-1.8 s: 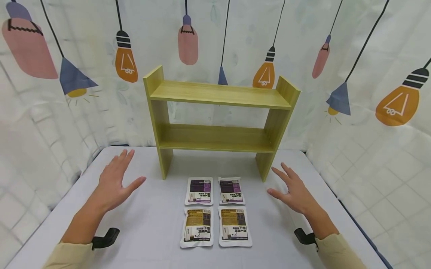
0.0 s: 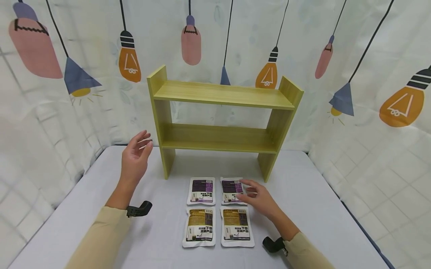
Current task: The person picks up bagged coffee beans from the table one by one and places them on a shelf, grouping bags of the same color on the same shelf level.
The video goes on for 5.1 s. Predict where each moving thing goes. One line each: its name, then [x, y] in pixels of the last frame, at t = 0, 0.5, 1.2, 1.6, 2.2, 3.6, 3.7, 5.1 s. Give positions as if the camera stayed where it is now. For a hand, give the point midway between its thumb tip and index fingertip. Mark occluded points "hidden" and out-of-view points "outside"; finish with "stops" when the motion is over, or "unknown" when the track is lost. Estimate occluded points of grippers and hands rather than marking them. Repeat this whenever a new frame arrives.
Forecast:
left hand: [140, 137] [145, 130] [149, 120] stops
right hand: [231, 190] [230, 187] [227, 189] [227, 190] [225, 192] stops

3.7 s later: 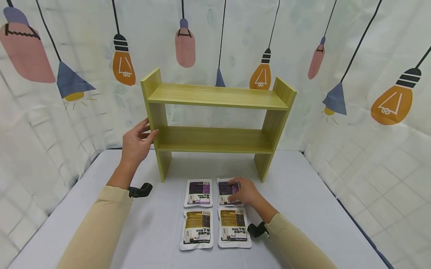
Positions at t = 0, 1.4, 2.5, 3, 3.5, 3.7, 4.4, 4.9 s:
purple and white coffee bag: [230, 192] [228, 190] [228, 187] [228, 184] [229, 182] [230, 181] [233, 177] [235, 173]
right hand: [221, 194] [219, 192] [220, 188] [220, 186] [222, 183] [223, 182] [226, 177] [229, 172]

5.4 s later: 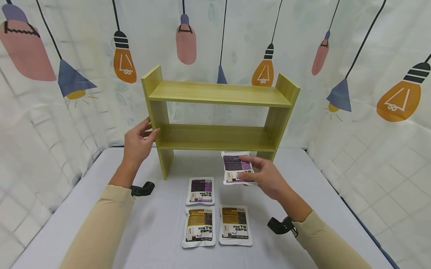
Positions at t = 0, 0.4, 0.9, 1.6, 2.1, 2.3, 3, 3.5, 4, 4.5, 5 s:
purple and white coffee bag: [238, 168] [241, 163] [244, 155] [249, 144] [252, 137] [253, 134] [258, 122] [263, 112] [264, 105] [263, 104] [262, 100]
right hand: [232, 167] [237, 162] [241, 156] [246, 143] [249, 136] [250, 134] [255, 121] [259, 111] [260, 105] [260, 103] [261, 101]

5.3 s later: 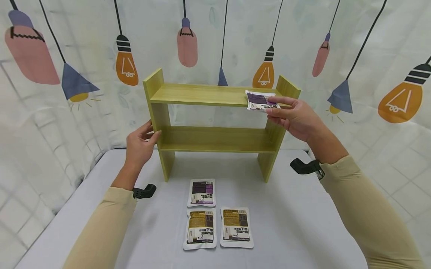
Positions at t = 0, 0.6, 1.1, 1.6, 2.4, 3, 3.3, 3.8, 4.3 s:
purple and white coffee bag: [263, 101] [261, 99] [260, 97] [259, 96] stops
right hand: [261, 102] [261, 100] [262, 99] [261, 99] [261, 98] [259, 98] [259, 97] [261, 98] [261, 111]

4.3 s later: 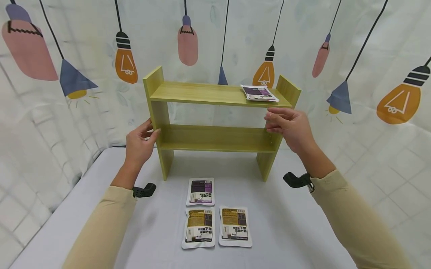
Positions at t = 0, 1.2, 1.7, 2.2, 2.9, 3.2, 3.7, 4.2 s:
right hand: [262, 110] [240, 148] [229, 158] [219, 166] [209, 176] [206, 180] [200, 186] [197, 188]

